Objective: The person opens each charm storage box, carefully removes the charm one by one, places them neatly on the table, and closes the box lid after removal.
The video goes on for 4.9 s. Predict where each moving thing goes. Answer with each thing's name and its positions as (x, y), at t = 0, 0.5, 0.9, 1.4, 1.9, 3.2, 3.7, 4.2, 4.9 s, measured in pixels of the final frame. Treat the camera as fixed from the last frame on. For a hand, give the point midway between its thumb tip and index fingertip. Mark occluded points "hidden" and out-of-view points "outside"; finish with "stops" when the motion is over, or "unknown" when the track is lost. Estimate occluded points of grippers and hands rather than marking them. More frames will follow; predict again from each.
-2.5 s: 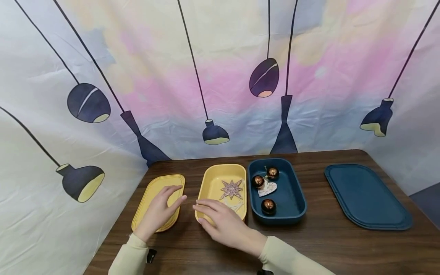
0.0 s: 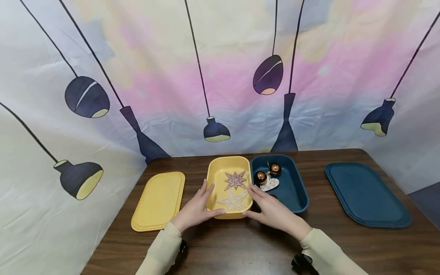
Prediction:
shiny copper ball ornament: (261, 177) (261, 177) (261, 177) (261, 177) (261, 177) (263, 175) (281, 154) (301, 143) (306, 156)
right hand: (240, 200) (247, 183) (259, 169) (258, 174) (254, 176) (258, 175) (276, 154) (297, 143) (303, 157)

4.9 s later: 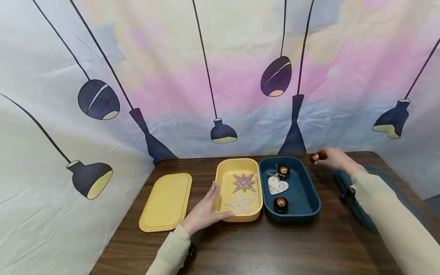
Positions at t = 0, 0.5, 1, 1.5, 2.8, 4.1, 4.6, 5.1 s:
shiny copper ball ornament: (315, 158) (314, 164) (312, 165) stops
right hand: (312, 159) (312, 164) (311, 165) (311, 165) (310, 141) (278, 153) (277, 165) (275, 171)

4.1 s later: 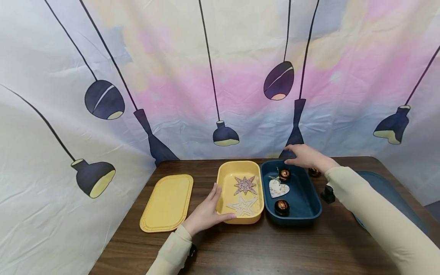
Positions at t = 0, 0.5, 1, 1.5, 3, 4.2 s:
shiny copper ball ornament: (285, 175) (285, 175) (284, 173) (284, 174) (281, 179) (291, 165)
right hand: (279, 155) (278, 167) (276, 174) (276, 177) (272, 183) (283, 167)

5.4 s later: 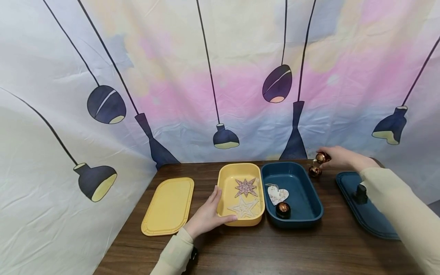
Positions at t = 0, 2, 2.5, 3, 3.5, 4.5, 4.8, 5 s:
shiny copper ball ornament: (322, 157) hidden (326, 174) stops

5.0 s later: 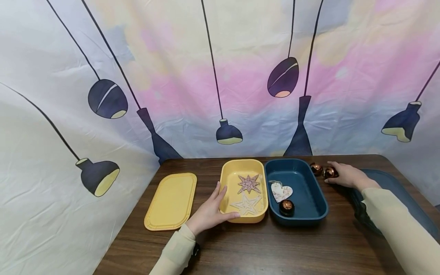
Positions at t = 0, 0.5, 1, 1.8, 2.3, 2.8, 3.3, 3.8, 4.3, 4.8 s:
right hand: (323, 172) (322, 173) (323, 174) (321, 172) (319, 166) (308, 160) (298, 154) (284, 158) (273, 173) (271, 185)

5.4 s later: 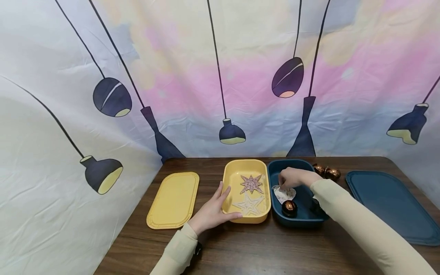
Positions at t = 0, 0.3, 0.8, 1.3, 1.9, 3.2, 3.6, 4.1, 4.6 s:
white heart charm: (285, 193) (285, 193) (288, 191) (292, 181) (312, 167) (335, 190) (336, 196) stops
right hand: (275, 190) (276, 189) (280, 185) (285, 173) (308, 159) (328, 182) (327, 189) (327, 192) (325, 184)

